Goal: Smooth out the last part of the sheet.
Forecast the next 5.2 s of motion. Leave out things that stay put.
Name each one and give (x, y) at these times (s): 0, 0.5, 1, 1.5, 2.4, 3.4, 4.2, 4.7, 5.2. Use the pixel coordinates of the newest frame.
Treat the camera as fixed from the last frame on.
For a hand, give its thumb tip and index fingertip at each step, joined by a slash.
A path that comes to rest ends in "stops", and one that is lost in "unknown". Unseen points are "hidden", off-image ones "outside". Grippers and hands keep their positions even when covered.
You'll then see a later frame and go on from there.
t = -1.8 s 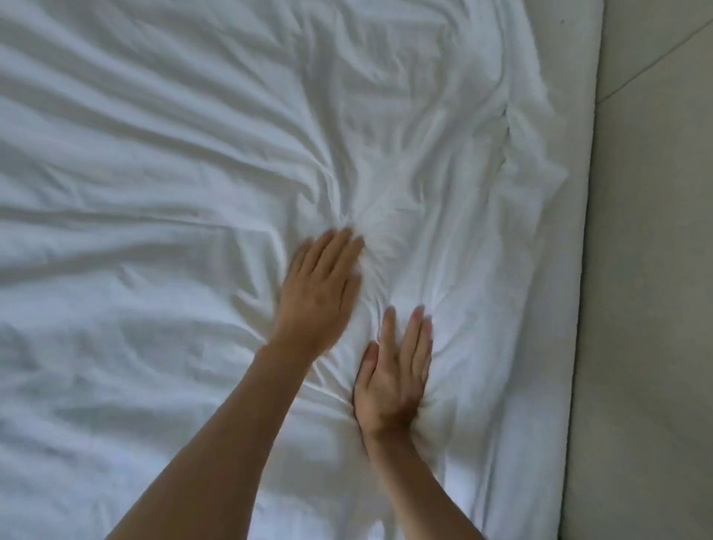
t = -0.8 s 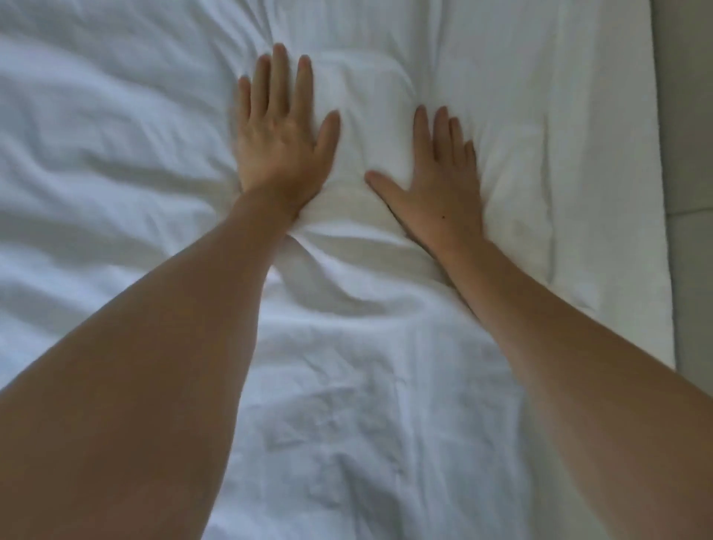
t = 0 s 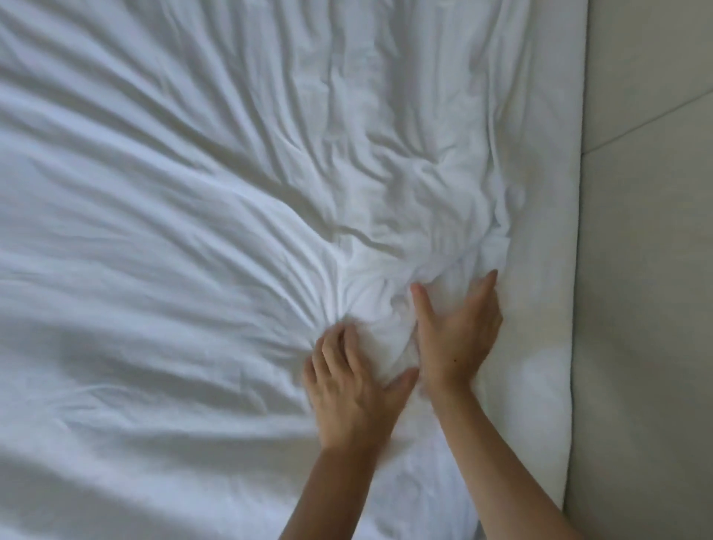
white bed sheet: (256, 212) (243, 244) (243, 311) (287, 397) (282, 270) (232, 308) outside outside outside
left hand: (412, 363)/(352, 336) (427, 426)/(414, 434) outside/(359, 531) outside (302, 339)/(281, 296) (268, 449)/(273, 406) outside outside outside
right hand: (415, 280)/(489, 273) (466, 356)/(508, 339) (454, 478)/(469, 462) outside (420, 265)/(452, 230) (488, 425)/(509, 399) outside outside outside

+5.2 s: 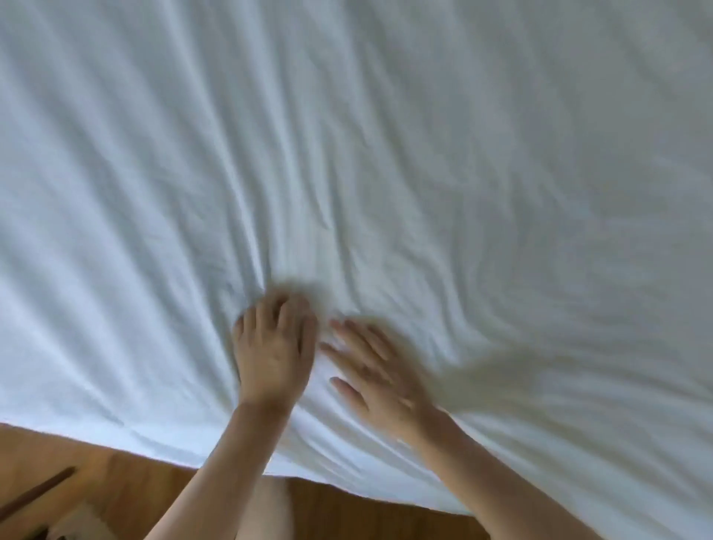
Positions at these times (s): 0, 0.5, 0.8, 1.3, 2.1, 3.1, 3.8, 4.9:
white bed sheet: (379, 200) (221, 207) (228, 200) (139, 202) outside outside outside (540, 117)
left hand: (302, 315)/(294, 303) (6, 304)/outside outside outside outside outside outside outside
right hand: (334, 370)/(324, 335) (37, 346)/(46, 298) (37, 353)/(37, 309) (80, 283)/(98, 248) outside outside outside outside

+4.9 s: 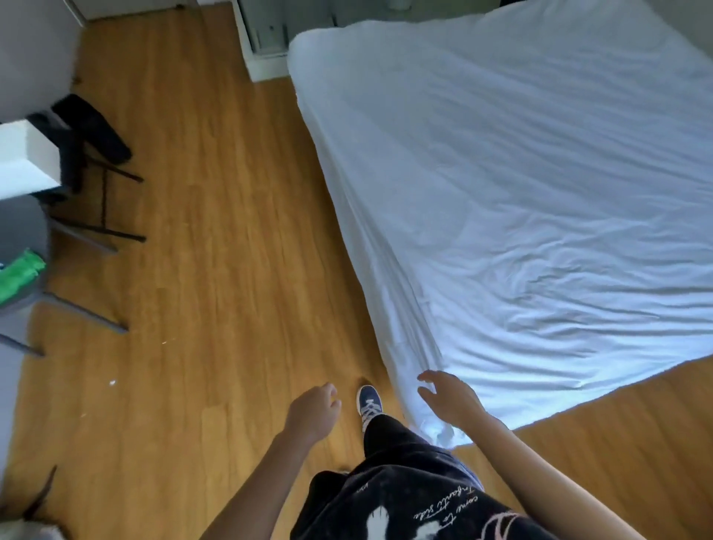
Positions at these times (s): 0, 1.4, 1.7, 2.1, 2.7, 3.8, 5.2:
white bed sheet: (535, 189) (535, 189) (535, 189) (535, 189) (535, 189) (535, 189) (595, 25)
left hand: (337, 392)/(334, 385) (205, 72)/(209, 81) (205, 30)/(207, 39) outside outside outside outside/(626, 3)
right hand: (420, 383)/(416, 372) (234, 68)/(243, 80) (239, 22)/(243, 34) outside outside outside outside

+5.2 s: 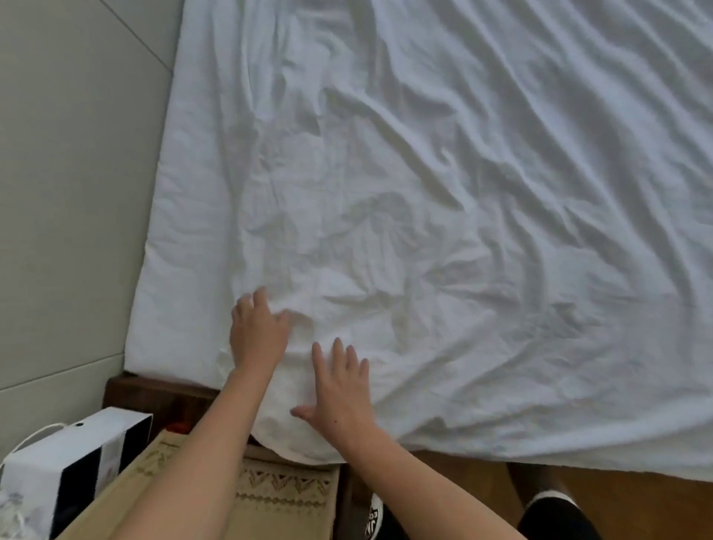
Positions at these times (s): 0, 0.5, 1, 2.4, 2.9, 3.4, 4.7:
white bed sheet: (468, 212) (423, 225) (358, 246) (545, 268) outside outside outside
left hand: (283, 309)/(260, 287) (288, 250)/(270, 253) (162, 313)/(128, 306) unknown
right hand: (296, 406)/(321, 340) (296, 358)/(305, 347) (206, 388)/(224, 353) outside outside outside outside

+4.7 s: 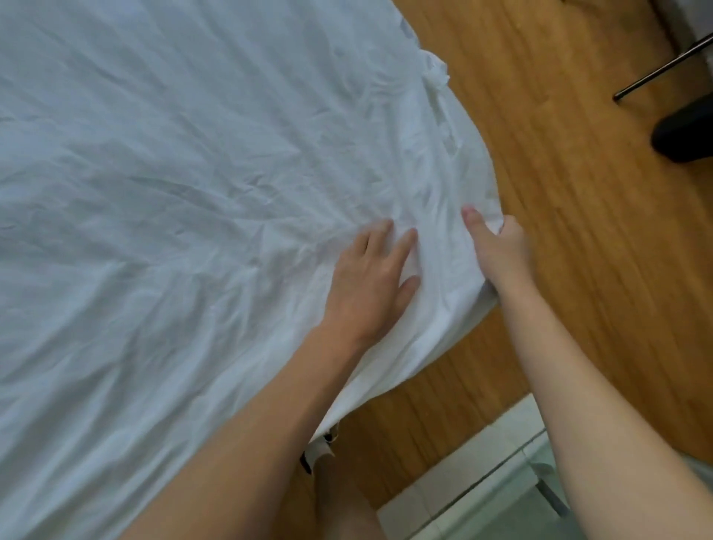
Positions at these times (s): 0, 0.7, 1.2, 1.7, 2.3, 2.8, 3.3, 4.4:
white bed sheet: (212, 212) (255, 171) (284, 169) (287, 173) (310, 175) (286, 155) (274, 125) (309, 153)
left hand: (409, 278)/(404, 234) (401, 203)/(393, 185) (450, 221)/(434, 194) (468, 197)/(446, 186) (457, 194)/(451, 191) (430, 216)/(459, 180) (412, 181)/(421, 180) (457, 199)/(463, 188)
right hand: (463, 207)/(479, 220) (476, 194)/(458, 186) (514, 252)/(535, 268) (543, 213)/(554, 194) (518, 292)/(516, 316) (470, 236)/(490, 213) (426, 254)/(445, 244) (546, 267)/(523, 257)

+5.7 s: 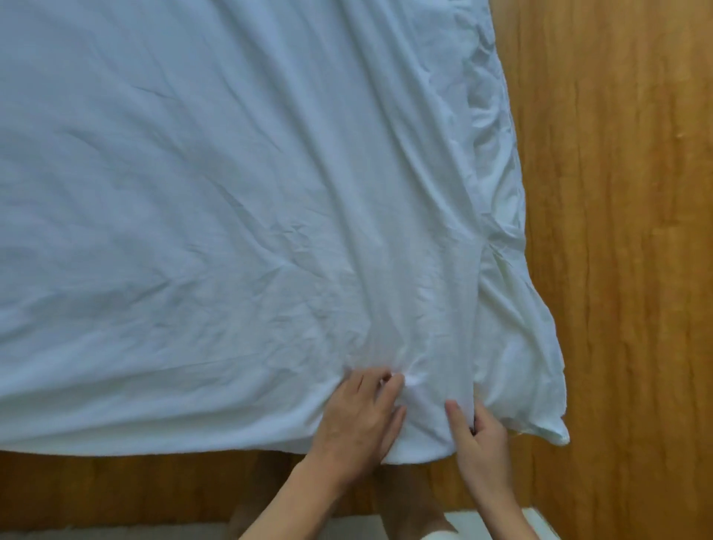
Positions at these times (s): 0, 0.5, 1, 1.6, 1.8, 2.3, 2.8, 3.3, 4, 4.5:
white bed sheet: (256, 212) (234, 231) (221, 209) (206, 205) (201, 189) (200, 171) (200, 171) (200, 171) outside outside
left hand: (403, 407)/(398, 377) (364, 351)/(362, 325) (309, 281)/(301, 247) (303, 293)/(297, 253) (338, 315)/(326, 270) (413, 272)/(375, 254) (635, 41)/(580, 24) outside outside outside
right hand: (452, 391)/(441, 407) (468, 386)/(483, 391) (483, 136)/(487, 164) (403, 193)/(424, 156) (400, 216)/(430, 184) (460, 249)/(446, 211) outside outside outside outside

